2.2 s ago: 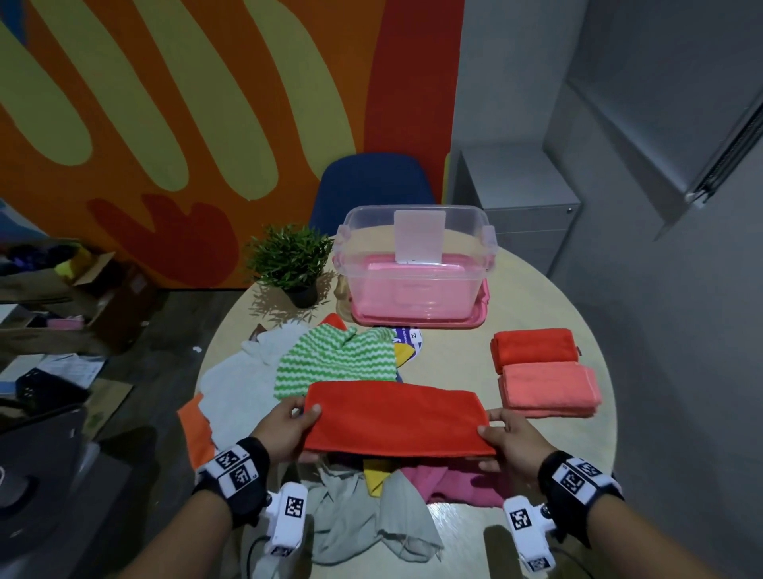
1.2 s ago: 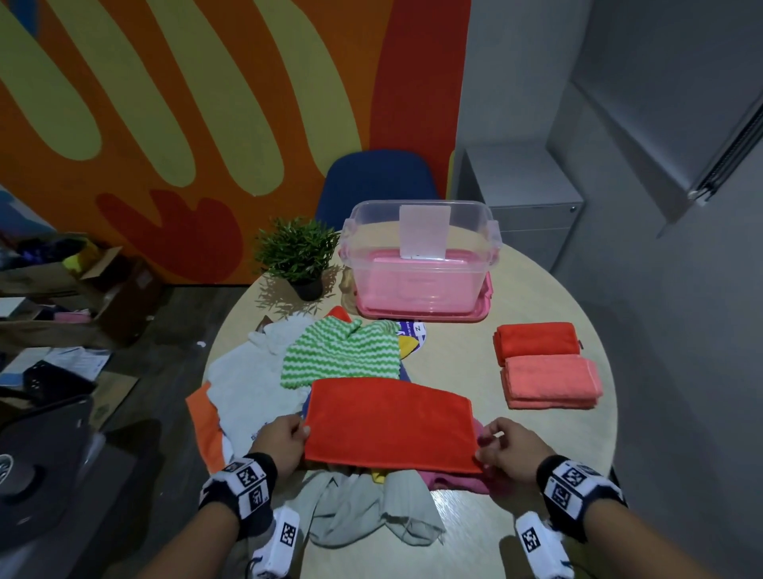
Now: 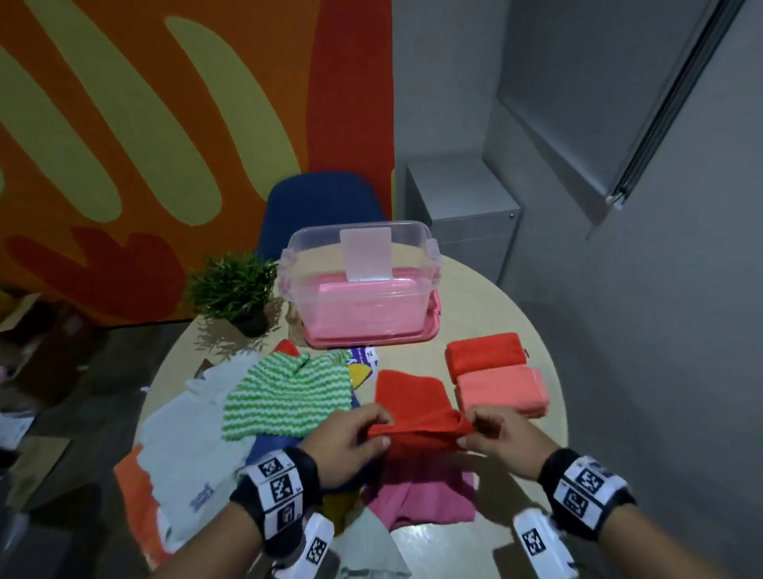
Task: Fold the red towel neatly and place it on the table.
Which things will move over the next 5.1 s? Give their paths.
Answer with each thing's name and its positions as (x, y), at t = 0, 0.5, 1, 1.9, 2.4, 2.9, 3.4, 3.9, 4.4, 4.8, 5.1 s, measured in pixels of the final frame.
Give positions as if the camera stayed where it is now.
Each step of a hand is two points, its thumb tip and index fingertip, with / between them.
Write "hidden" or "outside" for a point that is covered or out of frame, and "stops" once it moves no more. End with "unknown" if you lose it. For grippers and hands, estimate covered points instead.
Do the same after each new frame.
red towel: (416, 414) (418, 434) (416, 429) (420, 424) (423, 434) (424, 439) (428, 419) (433, 409) (482, 349) stops
left hand: (388, 438)/(391, 432) (388, 449)/(385, 396) (389, 434)/(392, 406) (381, 410)/(383, 416) (391, 417)/(385, 405) (396, 412)/(382, 415) (395, 400)/(388, 390) (396, 392)/(405, 386) (448, 349)/(454, 330) (459, 353)/(462, 337) (460, 351)/(462, 334)
right hand: (459, 440)/(460, 438) (447, 448)/(450, 419) (444, 445)/(438, 425) (453, 428)/(450, 426) (450, 437)/(459, 430) (447, 447)/(453, 446) (459, 428)/(460, 403) (465, 396)/(461, 393) (517, 344)/(519, 327) (522, 342)/(530, 335) (515, 345)/(509, 336)

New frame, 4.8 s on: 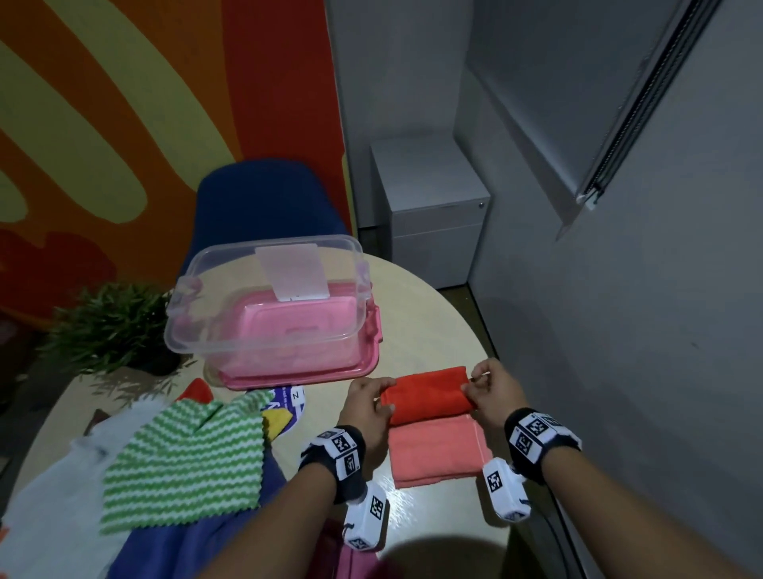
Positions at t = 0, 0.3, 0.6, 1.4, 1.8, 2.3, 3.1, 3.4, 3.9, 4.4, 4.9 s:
red towel: (197, 392) (197, 392) (197, 392) (197, 392) (197, 392) (197, 392) (197, 392) (197, 392) (215, 404) (194, 393) (118, 410)
green and white zigzag cloth: (187, 462) (187, 462) (187, 462) (187, 462) (178, 458) (194, 455) (257, 524) (269, 516) (275, 516) stops
left hand: (390, 405)/(395, 383) (392, 401)/(398, 377) (395, 407)/(399, 378) (379, 422)/(385, 397) (214, 492)/(235, 477) (123, 499)/(137, 498) (188, 552)/(192, 552) (169, 448)/(174, 453) (204, 415)/(215, 409) (172, 386)/(169, 384) (63, 352)/(78, 343)
right hand: (466, 387)/(474, 381) (457, 392)/(451, 380) (459, 400)/(450, 381) (444, 416)/(437, 408) (323, 492)/(316, 477) (233, 507)/(225, 485) (291, 570)/(275, 557) (248, 576)/(250, 508) (263, 561)/(250, 505) (261, 559)/(245, 504) (243, 520)/(251, 479)

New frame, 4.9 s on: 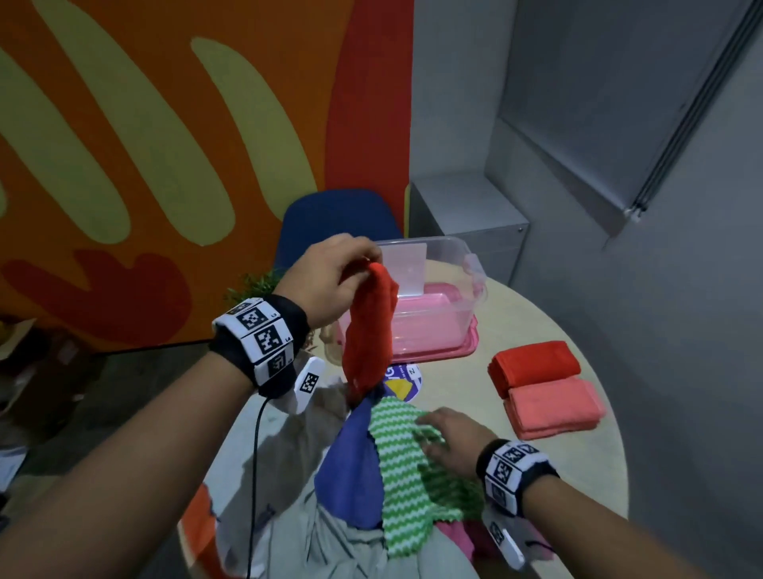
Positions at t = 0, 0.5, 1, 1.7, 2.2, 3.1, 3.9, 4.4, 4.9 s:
red towel: (370, 328) (432, 372) (469, 361) (416, 490) (416, 513) (420, 524) (418, 541) (417, 536) (425, 515)
left hand: (365, 272)/(377, 266) (438, 328)/(436, 312) (356, 331)/(359, 327) (310, 407)/(320, 407) (316, 462)/(318, 461) (327, 540)/(321, 533) outside (330, 543)/(310, 547) (401, 461)/(393, 411)
right hand: (424, 444)/(416, 417) (496, 343)/(490, 341) (571, 304)/(579, 304) (483, 391)/(483, 394) (494, 422)/(490, 437) (515, 504)/(514, 493) outside/(524, 559) (498, 541)/(508, 533) (483, 483)/(477, 472)

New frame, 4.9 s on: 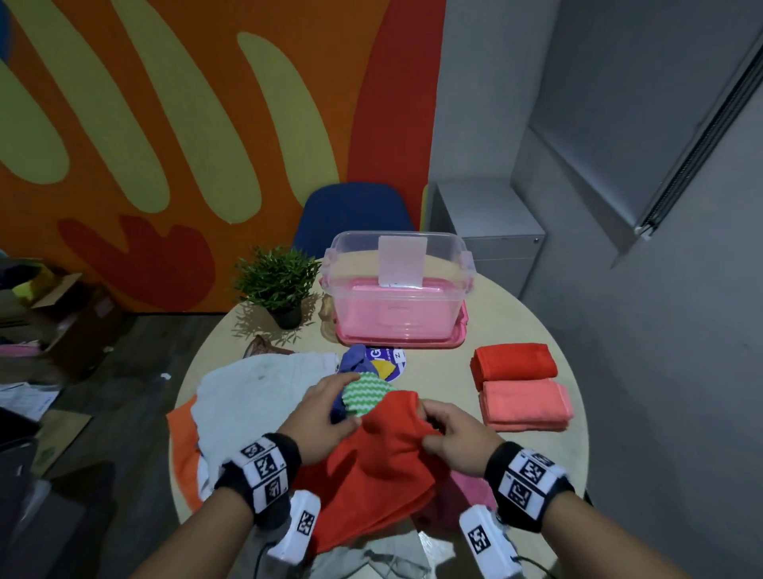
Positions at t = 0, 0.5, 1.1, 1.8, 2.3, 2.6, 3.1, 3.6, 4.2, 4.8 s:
red towel: (372, 468) (364, 380) (353, 381) (364, 371) (359, 345) (363, 443) (359, 454) (356, 445) (346, 429) (345, 439)
left hand: (359, 419)/(361, 377) (338, 333)/(336, 326) (330, 359)/(317, 349) (325, 310)/(326, 290) (314, 314)/(313, 314) (333, 452)/(325, 453) (326, 422)/(322, 433) (324, 412)/(317, 410) (314, 410)/(311, 387) (307, 468)/(314, 425)
right hand: (426, 446)/(421, 436) (408, 348)/(408, 334) (403, 344)/(399, 330) (416, 311)/(410, 307) (406, 323)/(409, 315) (406, 445)/(408, 443) (389, 447)/(392, 441) (374, 427)/(390, 420) (368, 432)/(379, 403) (381, 470)/(369, 454)

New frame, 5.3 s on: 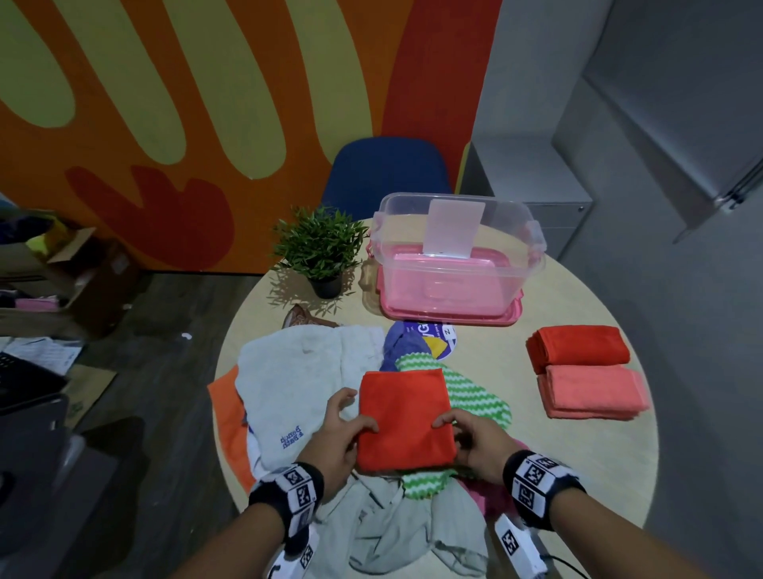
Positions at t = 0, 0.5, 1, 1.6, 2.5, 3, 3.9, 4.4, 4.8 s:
red towel: (405, 419) (402, 403) (402, 392) (400, 391) (494, 408) (597, 454) (589, 462) (624, 405) (604, 331)
left hand: (348, 449)/(381, 433) (353, 416)/(370, 417) (373, 396)/(371, 388) (370, 374)/(363, 378) (466, 387)/(460, 378) (568, 434)/(553, 418) (567, 460)/(551, 425) (595, 408)/(589, 388) (574, 316)/(564, 308)
right hand: (456, 453)/(433, 430) (442, 411)/(447, 426) (436, 388)/(432, 394) (430, 377)/(444, 400) (516, 393)/(517, 398) (633, 460)/(634, 440) (619, 477)/(606, 428) (650, 423)/(646, 393) (634, 330)/(635, 311)

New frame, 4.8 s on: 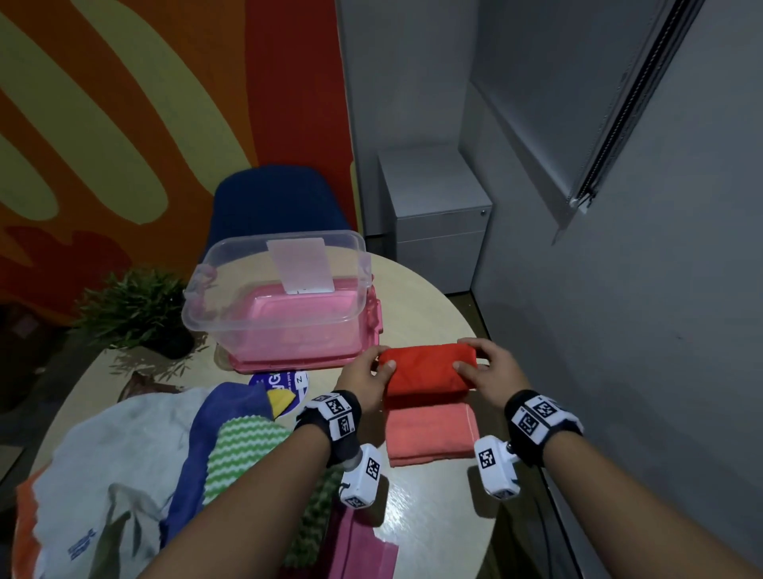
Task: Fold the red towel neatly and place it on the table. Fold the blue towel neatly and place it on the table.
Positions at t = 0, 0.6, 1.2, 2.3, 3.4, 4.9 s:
blue towel: (200, 448) (200, 448) (200, 448) (200, 448) (201, 467) (21, 433)
left hand: (392, 359)/(390, 349) (391, 365)/(394, 365) (395, 386)/(398, 366) (349, 419)/(353, 412) (169, 506)/(159, 509) outside
right hand: (454, 366)/(455, 345) (450, 367)/(451, 346) (445, 388)/(428, 372) (409, 423)/(402, 420) (239, 576)/(234, 522) (88, 388)/(96, 390)

